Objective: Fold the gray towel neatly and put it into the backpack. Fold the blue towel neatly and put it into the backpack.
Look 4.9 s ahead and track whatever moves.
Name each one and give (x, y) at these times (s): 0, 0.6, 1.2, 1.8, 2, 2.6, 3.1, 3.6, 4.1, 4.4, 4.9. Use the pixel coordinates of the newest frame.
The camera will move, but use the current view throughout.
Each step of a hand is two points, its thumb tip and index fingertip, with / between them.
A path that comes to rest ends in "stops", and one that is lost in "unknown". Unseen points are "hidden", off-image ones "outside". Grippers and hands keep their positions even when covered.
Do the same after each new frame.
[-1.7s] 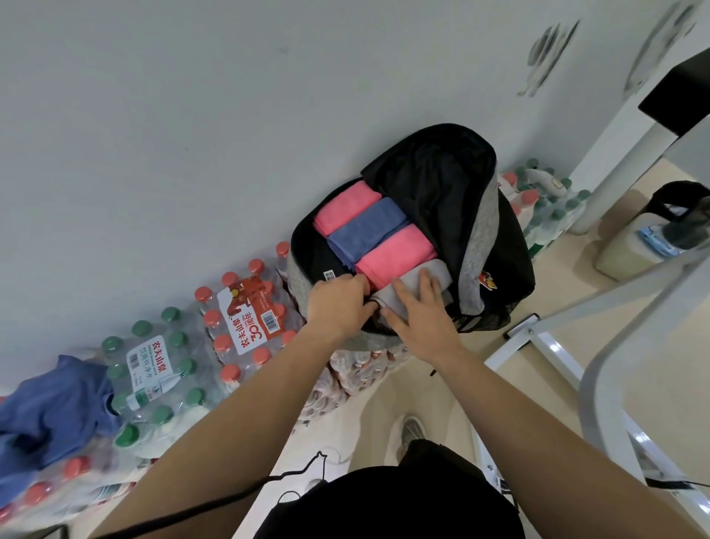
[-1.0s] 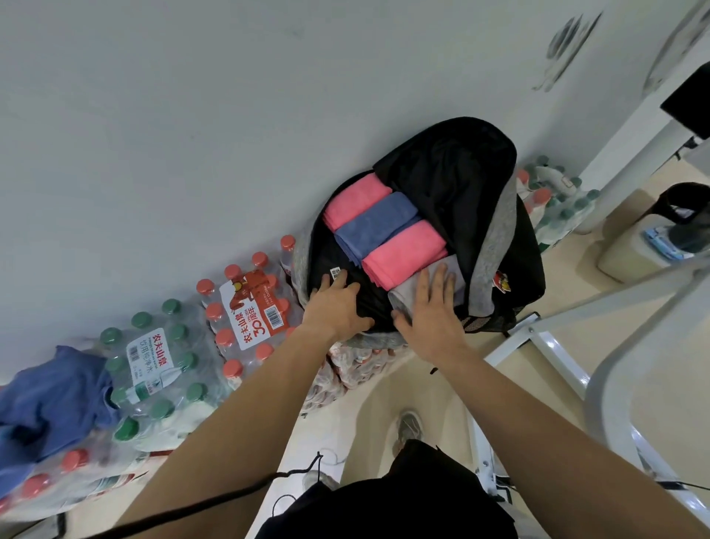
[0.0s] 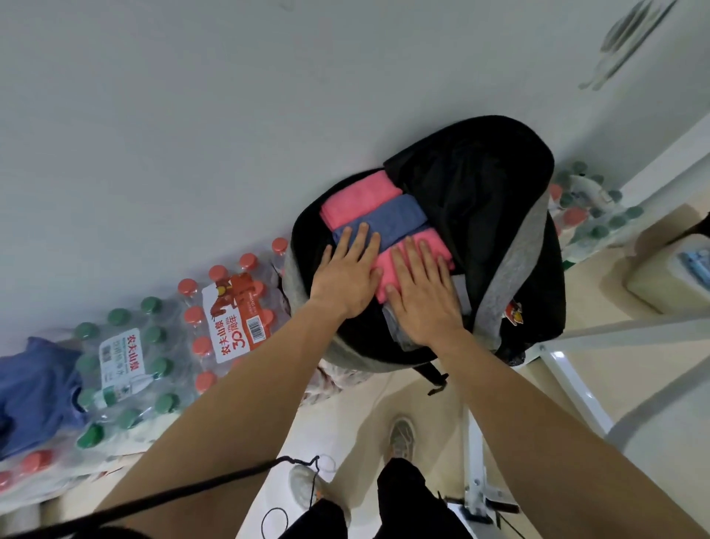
blue towel: (35, 391) (35, 391) (35, 391) (21, 399) (9, 398) (31, 421) outside outside (52, 266) (131, 316) (146, 359)
left hand: (377, 267)/(372, 232) (227, 277)/(221, 253) outside outside outside outside outside outside outside outside (71, 391)/(84, 387)
right hand: (392, 285)/(401, 254) (264, 281)/(276, 253) (31, 416)/(45, 395) (15, 459)/(36, 423) outside outside outside outside outside (86, 267)/(104, 280) (99, 355)/(107, 357)

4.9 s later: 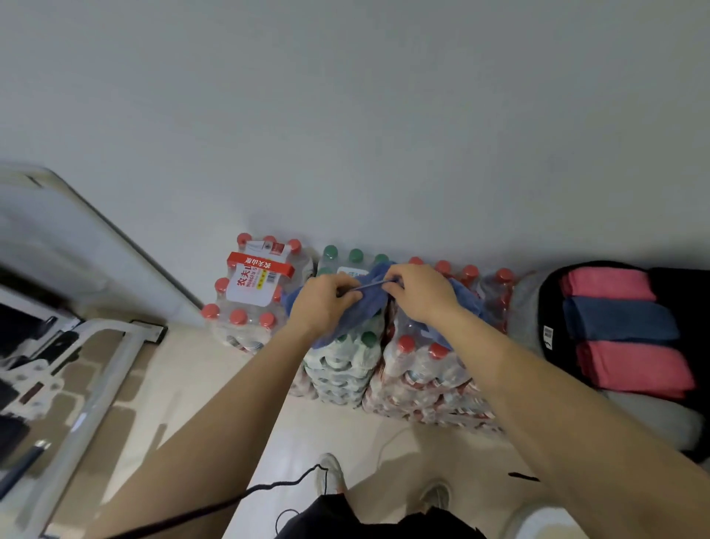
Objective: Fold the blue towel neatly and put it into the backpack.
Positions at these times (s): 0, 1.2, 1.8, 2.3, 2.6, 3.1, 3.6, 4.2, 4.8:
blue towel: (372, 298) (421, 278) (392, 280) (374, 288) (373, 289) (374, 305) (357, 320) (353, 279) (410, 218)
left hand: (356, 293)/(361, 295) (377, 231)/(380, 229) (367, 301)/(364, 290) (359, 298)/(360, 294) (361, 300)/(359, 292) (344, 310)/(353, 305) (275, 296)/(286, 296) (265, 213)/(277, 208) (289, 145)/(296, 140)
right hand: (387, 280)/(385, 284) (484, 267)/(497, 280) (400, 303)/(388, 295) (370, 292)/(367, 292) (364, 292)/(364, 292) (373, 281)/(375, 288) (368, 265)/(357, 267) (458, 246)/(441, 251) (527, 165)/(532, 151)

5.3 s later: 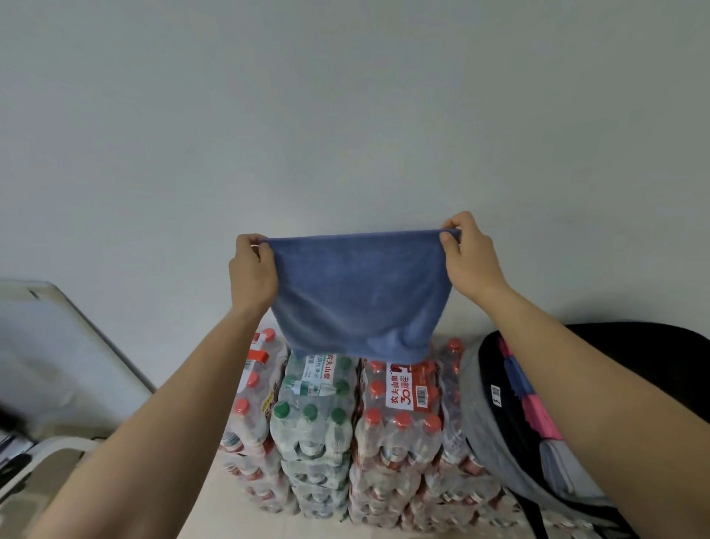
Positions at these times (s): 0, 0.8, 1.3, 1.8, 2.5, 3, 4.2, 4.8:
blue towel: (358, 295) (349, 312) (352, 383) (349, 377) (352, 374) (349, 376) (347, 373) (346, 326)
left hand: (258, 247)/(262, 242) (251, 254)/(256, 249) (301, 319)/(297, 313) (396, 366)/(405, 349) (396, 368)/(405, 348) (336, 359)/(327, 337) (289, 311)/(293, 309) (280, 293)/(286, 287)
right hand: (448, 234)/(445, 234) (432, 248)/(428, 250) (404, 325)/(407, 317) (407, 448)/(410, 421) (406, 475)/(407, 475) (384, 388)/(393, 359) (410, 326)/(408, 328) (412, 291)/(404, 285)

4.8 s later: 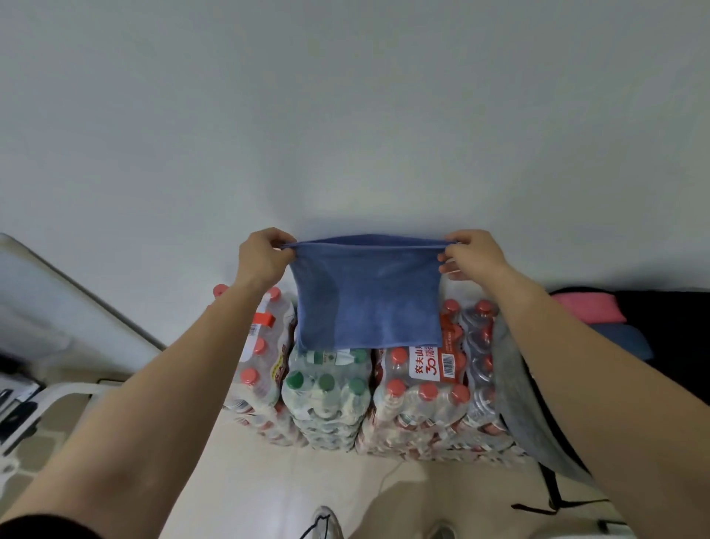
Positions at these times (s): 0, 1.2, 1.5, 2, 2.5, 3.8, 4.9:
blue towel: (368, 293) (369, 316) (369, 314) (370, 318) (367, 294) (366, 345) (414, 342)
left hand: (287, 253)/(295, 246) (314, 349)/(313, 339) (316, 350)/(313, 335) (314, 328)/(307, 329) (292, 243)/(296, 246) (307, 333)/(293, 332) (428, 329)/(427, 332)
right hand: (449, 253)/(439, 245) (436, 342)/(438, 335) (426, 344)/(426, 328) (427, 336)/(426, 326) (437, 291)/(449, 291) (407, 346)/(407, 327) (458, 371)/(450, 360)

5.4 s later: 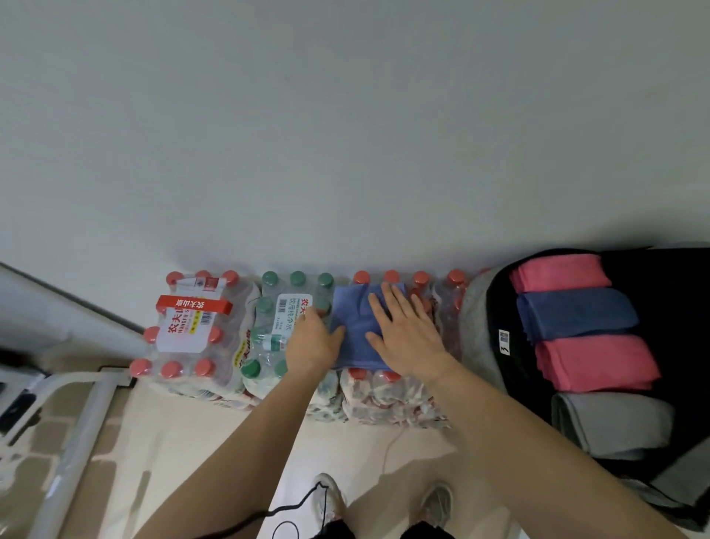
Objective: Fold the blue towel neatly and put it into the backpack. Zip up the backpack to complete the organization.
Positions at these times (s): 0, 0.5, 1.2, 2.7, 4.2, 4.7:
blue towel: (368, 326) (374, 331) (376, 325) (432, 344) (530, 360) (528, 366)
left hand: (341, 326)/(324, 317) (348, 323)/(349, 303) (340, 304)/(339, 298) (415, 339)/(405, 311) (526, 336)/(519, 311) outside
right hand: (370, 332)/(375, 293) (378, 306)/(356, 263) (403, 305)/(396, 294) (447, 357)/(459, 340) (571, 352)/(580, 308) outside

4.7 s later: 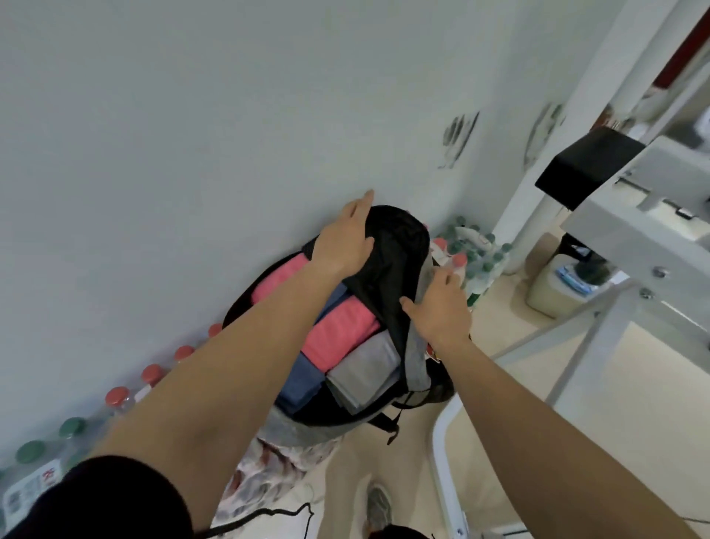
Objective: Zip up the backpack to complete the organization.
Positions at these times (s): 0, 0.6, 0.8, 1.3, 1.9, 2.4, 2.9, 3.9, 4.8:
left hand: (369, 238)/(367, 192) (309, 261)/(328, 248) (238, 334)/(258, 323) (260, 355)/(254, 350) (380, 393)/(379, 393) (373, 365)/(371, 362) (368, 364)/(368, 363) (418, 412)/(416, 400) (347, 414)/(349, 423)
right hand: (401, 299)/(434, 278) (370, 351)/(357, 327) (324, 401)/(306, 385) (345, 385)/(340, 376) (419, 421)/(427, 406) (393, 407)/(406, 392) (388, 398)/(394, 418) (418, 410)/(418, 424) (413, 403)/(409, 393)

